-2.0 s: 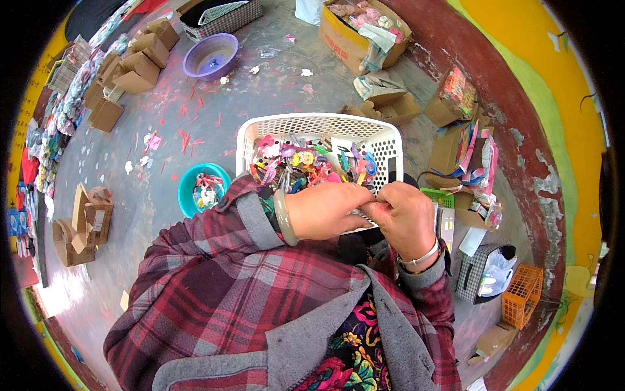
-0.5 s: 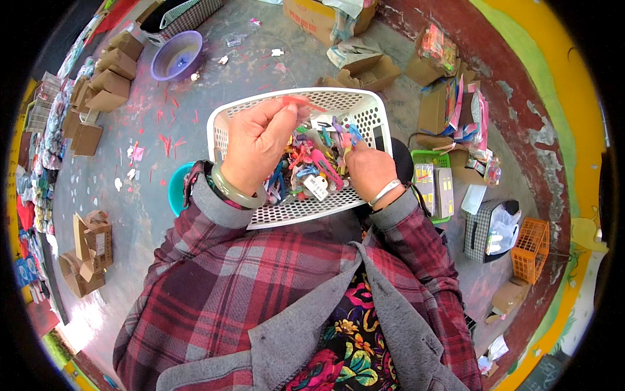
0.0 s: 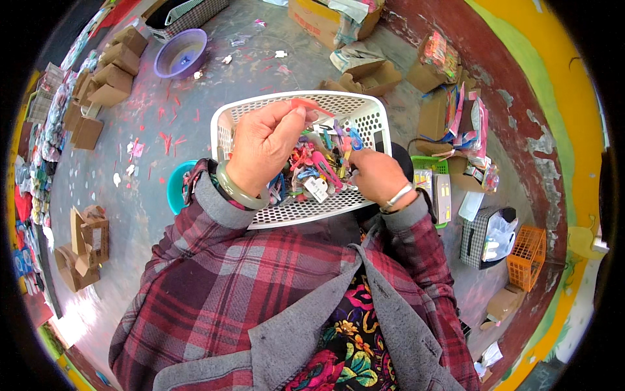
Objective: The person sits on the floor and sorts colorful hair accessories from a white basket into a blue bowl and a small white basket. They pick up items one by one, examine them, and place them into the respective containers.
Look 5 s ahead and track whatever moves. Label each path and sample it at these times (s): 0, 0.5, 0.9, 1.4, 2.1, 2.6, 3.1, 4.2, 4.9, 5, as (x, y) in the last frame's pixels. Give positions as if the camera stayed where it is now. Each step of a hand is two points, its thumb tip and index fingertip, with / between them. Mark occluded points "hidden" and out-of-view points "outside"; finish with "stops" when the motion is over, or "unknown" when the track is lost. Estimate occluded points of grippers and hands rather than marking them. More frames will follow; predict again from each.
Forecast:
blue hair clip: (355, 139) (355, 139) (355, 139) (360, 138) (369, 135) (363, 145) (339, 143) (325, 159) (327, 151) (328, 152)
small clear self-seal bag: (311, 111) (308, 111) (309, 112) (310, 112) (312, 116) (328, 135) (334, 141) (328, 150) (328, 144) (331, 144)
red adhesive backing strip: (311, 106) (309, 104) (311, 105) (312, 106) (312, 108) (330, 126) (334, 132) (335, 128) (337, 119) (336, 120)
left hand: (300, 111)/(316, 107) (295, 108)/(313, 105) (299, 109)/(315, 107) (300, 110)/(316, 108) (301, 113)/(317, 113) (319, 129)/(334, 134) (326, 139)/(337, 142) (324, 132)/(340, 138) (322, 119)/(344, 124) (329, 125)/(348, 125)
right hand: (359, 172)/(353, 161) (379, 173)/(368, 155) (369, 147)/(367, 146) (360, 136)/(358, 133) (393, 135)/(381, 131) (383, 154)/(383, 143) (353, 148)/(354, 139) (349, 151)/(340, 138) (339, 143)/(334, 125) (342, 140)/(338, 125)

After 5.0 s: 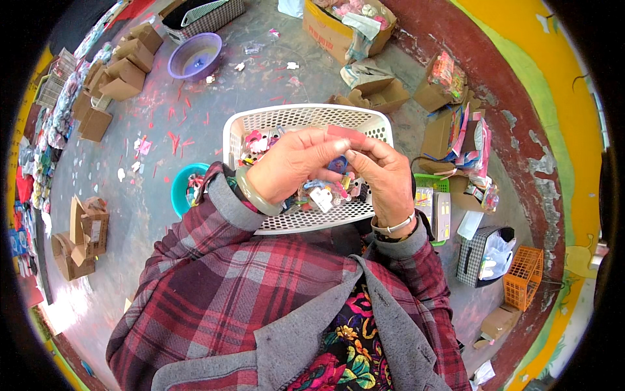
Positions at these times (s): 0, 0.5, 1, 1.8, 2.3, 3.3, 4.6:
small clear self-seal bag: (340, 156) (342, 158) (342, 160) (343, 166) (344, 166) (346, 170) (347, 174)
red adhesive backing strip: (346, 134) (348, 143) (350, 142) (347, 150) (346, 152) (349, 158) (350, 163)
left hand: (340, 139)/(357, 139) (338, 147)/(352, 145) (338, 147)/(353, 145) (341, 159)/(355, 157) (339, 161)/(347, 159) (334, 179)/(345, 170) (340, 175)/(351, 169)
right hand: (350, 154)/(347, 139) (361, 154)/(355, 154) (363, 156)/(360, 158) (353, 165)/(356, 149) (353, 166)/(355, 152) (353, 170)/(358, 166) (355, 171)/(359, 164)

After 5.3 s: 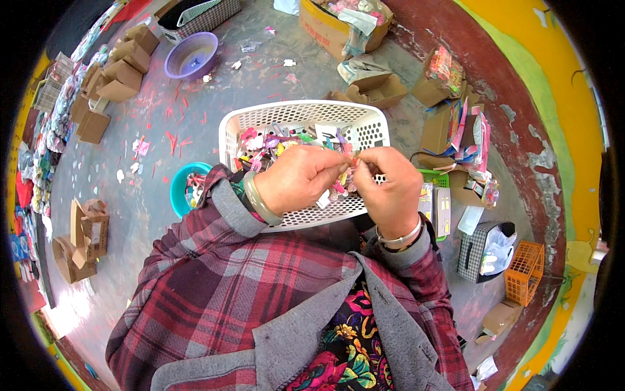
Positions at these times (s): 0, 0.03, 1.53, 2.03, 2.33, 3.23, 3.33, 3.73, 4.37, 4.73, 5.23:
blue hair clip: hidden hidden (319, 164) (321, 163) (322, 164) (332, 166) (332, 167) (336, 170) (339, 186) stops
small clear self-seal bag: (347, 170) (346, 170) (323, 162) (326, 162) (328, 163) (337, 163) (341, 163) (340, 167) (340, 179) stops
small yellow sticker: hidden hidden hidden hidden hidden (433, 173) (417, 161) (349, 162) (353, 161) stops
left hand: (342, 169)/(351, 164) (341, 167)/(350, 163) (327, 150)/(338, 153) (327, 151)/(339, 155) (328, 152)/(339, 156) (332, 154)/(345, 156) (334, 151)/(349, 155) (339, 153)/(352, 153) (335, 154)/(348, 160) (335, 148)/(350, 156) (343, 159)/(349, 162)
right hand: (362, 163)/(365, 160) (367, 160)/(369, 158) (412, 201)/(419, 191) (432, 201)/(428, 197) (434, 195)/(423, 194) (442, 176)/(438, 168) (431, 166)/(426, 154) (361, 166)/(357, 155) (363, 172)/(357, 163) (363, 173)/(357, 165) (367, 173)/(364, 143)

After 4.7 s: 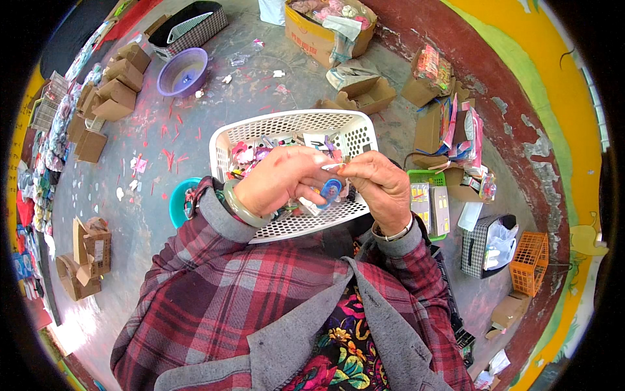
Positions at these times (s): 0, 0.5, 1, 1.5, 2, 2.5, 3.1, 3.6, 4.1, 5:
blue hair clip: (330, 192) (330, 188) (330, 184) (327, 200) (328, 200) (401, 147) (335, 126) hidden hidden hidden
small clear self-seal bag: (331, 187) (331, 186) (332, 186) (328, 198) (329, 198) (403, 145) (335, 126) hidden hidden hidden
small yellow sticker: (342, 166) (340, 168) (339, 170) (338, 172) (337, 179) hidden hidden hidden hidden hidden
left hand: (319, 156)/(336, 162) (329, 166)/(335, 168) (329, 171)/(338, 169) (329, 185)/(333, 184) (326, 181)/(332, 181) (252, 146)/(260, 147) (228, 148)/(234, 147) (268, 149)/(275, 144) (278, 147)/(286, 143) (282, 153)/(289, 149)
right hand: (350, 178)/(343, 171) (354, 178)/(348, 149) (345, 171)/(343, 169) (342, 181)/(343, 183) (347, 181)/(348, 181) (429, 149)/(425, 145) (384, 122)/(382, 121) (449, 207)/(446, 205) (403, 300)/(403, 296) (394, 282)/(399, 287)

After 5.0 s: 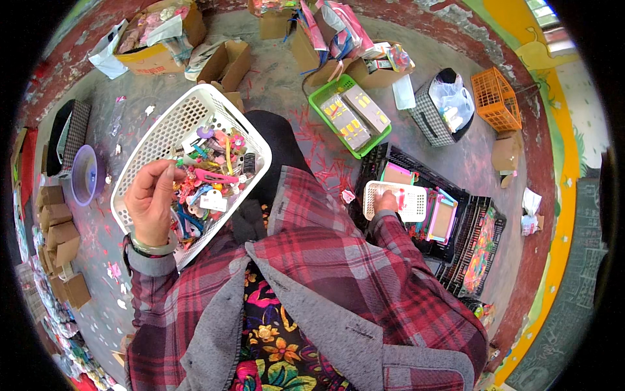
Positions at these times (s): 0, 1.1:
empty clear self-seal bag: (394, 199) (418, 155)
right hand: (377, 195)/(385, 196) (417, 154)/(413, 159)

